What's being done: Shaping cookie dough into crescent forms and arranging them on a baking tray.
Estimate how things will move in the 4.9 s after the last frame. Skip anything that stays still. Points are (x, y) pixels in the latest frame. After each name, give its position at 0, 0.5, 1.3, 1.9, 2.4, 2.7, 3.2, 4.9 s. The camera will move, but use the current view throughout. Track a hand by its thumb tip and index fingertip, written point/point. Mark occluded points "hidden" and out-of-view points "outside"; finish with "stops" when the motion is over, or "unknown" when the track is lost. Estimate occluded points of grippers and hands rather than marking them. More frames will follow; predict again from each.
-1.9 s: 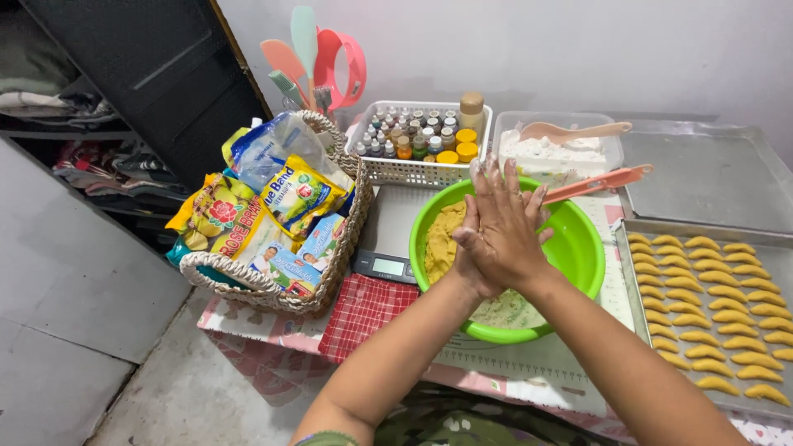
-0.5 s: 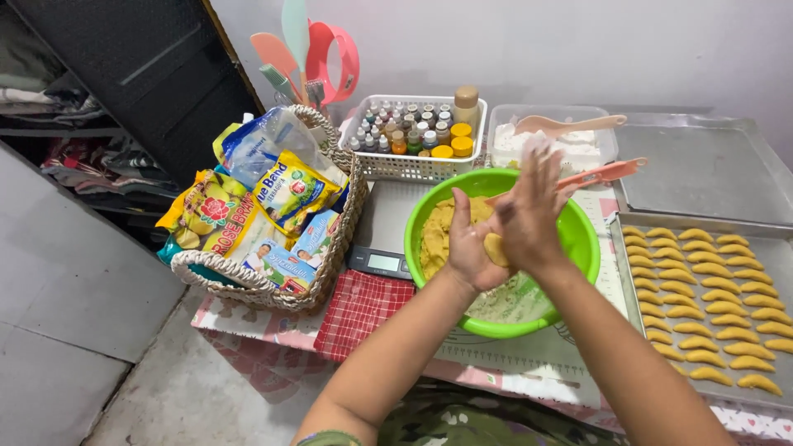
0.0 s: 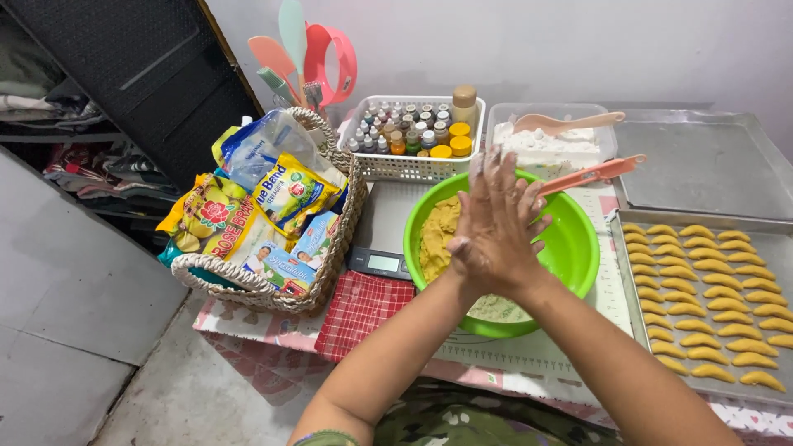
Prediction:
small yellow dough piece: hidden hidden hidden (491, 218) (503, 230) (500, 234) (503, 237) hidden
left hand: (459, 175)/(519, 162) (429, 259)/(453, 178) (438, 192)/(503, 177) (431, 198)/(481, 177) (493, 232)/(485, 192) (494, 238)/(492, 215) (501, 249)/(497, 226) (483, 241)/(470, 205)
right hand: (471, 233)/(491, 150) (445, 231)/(472, 151) (424, 252)/(441, 175) (497, 245)/(511, 207) (509, 240)/(518, 220) (502, 250)/(513, 222) (508, 246)/(512, 229) unknown

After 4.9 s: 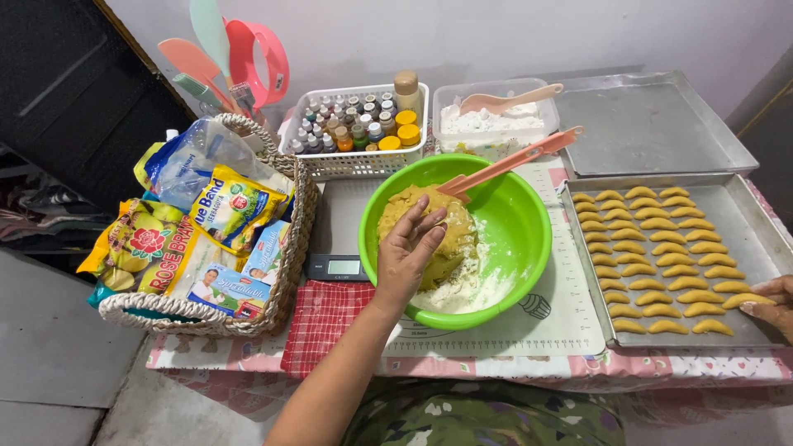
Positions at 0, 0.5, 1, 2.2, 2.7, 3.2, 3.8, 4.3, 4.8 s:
small yellow dough piece: hidden hidden hidden (424, 197) (433, 197) (447, 191) (452, 183) (441, 210) hidden
left hand: (441, 232)/(424, 196) (440, 235)/(424, 199) (424, 182)/(422, 161) (439, 203)/(417, 172) (438, 202)/(429, 180) (430, 203)/(421, 183) (428, 197)/(418, 177) (397, 162)/(445, 147) (409, 169)/(459, 142)

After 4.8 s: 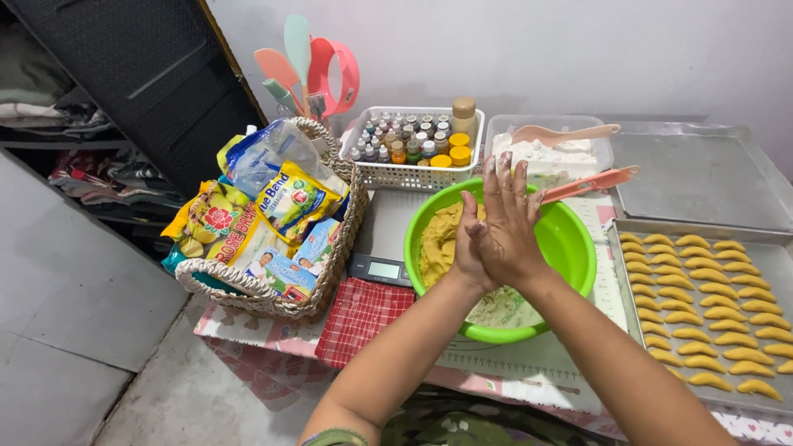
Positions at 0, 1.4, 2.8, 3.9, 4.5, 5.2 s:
small yellow dough piece: hidden hidden hidden hidden (476, 240) (506, 246)
left hand: (461, 188)/(513, 169) (444, 199)/(513, 163) (426, 198)/(492, 178) (432, 197)/(500, 173) (435, 198)/(478, 179) (498, 250)/(499, 221)
right hand: (471, 224)/(491, 160) (469, 219)/(513, 166) (470, 200)/(513, 150) (461, 201)/(502, 160) (477, 263)/(488, 229) (509, 257)/(520, 235)

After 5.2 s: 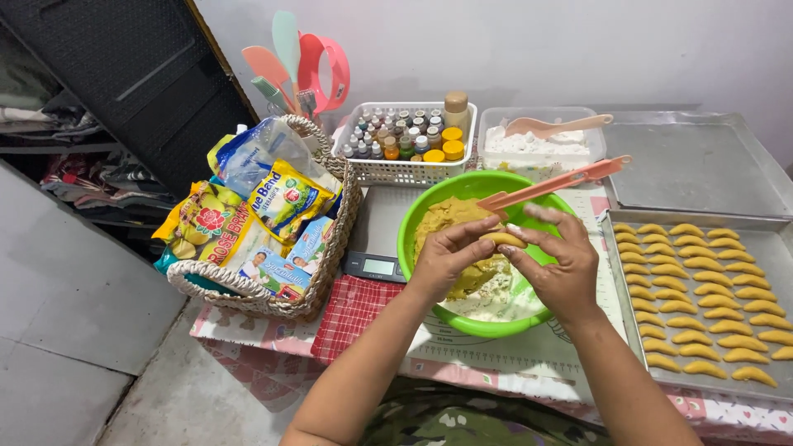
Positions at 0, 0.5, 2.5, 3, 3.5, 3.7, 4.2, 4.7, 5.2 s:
small yellow dough piece: (501, 239) (506, 245) hidden (777, 377) stops
left hand: (493, 243)/(493, 214) (500, 247)/(492, 217) (473, 233)/(471, 211) (472, 233)/(470, 211) (462, 197)/(466, 202) (442, 193)/(446, 192) (432, 187)/(442, 182) (463, 204)/(455, 189) (464, 210)/(461, 196)

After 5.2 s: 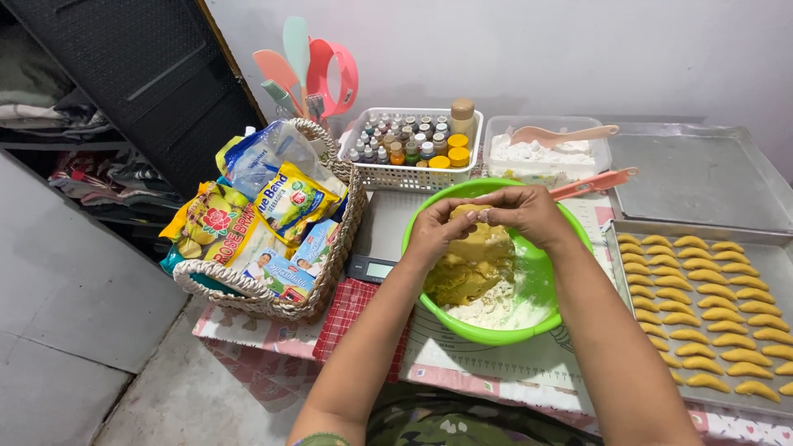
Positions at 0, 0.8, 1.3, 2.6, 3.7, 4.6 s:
small yellow dough piece: (477, 216) (496, 195) (505, 197) (500, 194) hidden hidden
left hand: (474, 214)/(471, 200) (475, 222)/(465, 203) (464, 242)/(461, 227) (465, 220)/(463, 205) (461, 193)/(491, 187) (454, 200)/(509, 177)
right hand: (476, 217)/(472, 197) (501, 200)/(492, 184) (497, 193)/(489, 186) (500, 195)/(489, 180) (498, 222)/(493, 206) (483, 224)/(504, 157)

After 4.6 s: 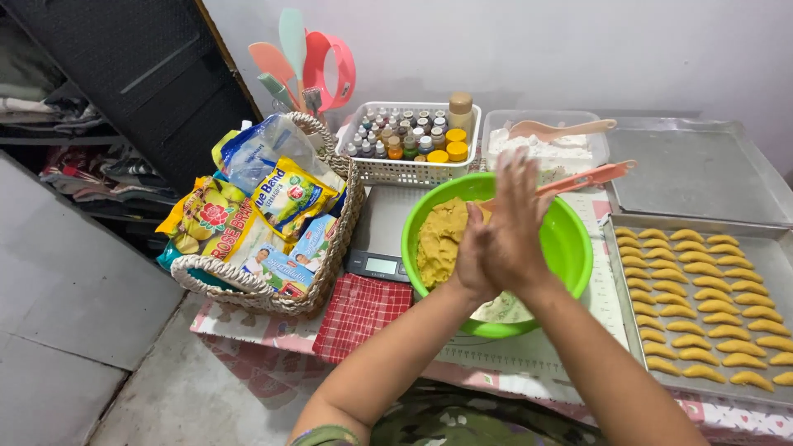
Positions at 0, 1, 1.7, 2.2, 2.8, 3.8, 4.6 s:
small yellow dough piece: hidden hidden hidden (485, 258) (480, 255) (484, 264) (504, 246)
left hand: (450, 196)/(505, 173) (443, 207)/(517, 166) (429, 209)/(509, 176) (418, 216)/(492, 197) (426, 217)/(500, 193) (427, 219)/(491, 204) (497, 229)/(489, 198)
right hand: (479, 221)/(500, 153) (468, 241)/(511, 172) (494, 200)/(550, 144) (486, 188)/(514, 143) (476, 190)/(514, 142) (479, 174)/(509, 141) (499, 255)/(507, 239)

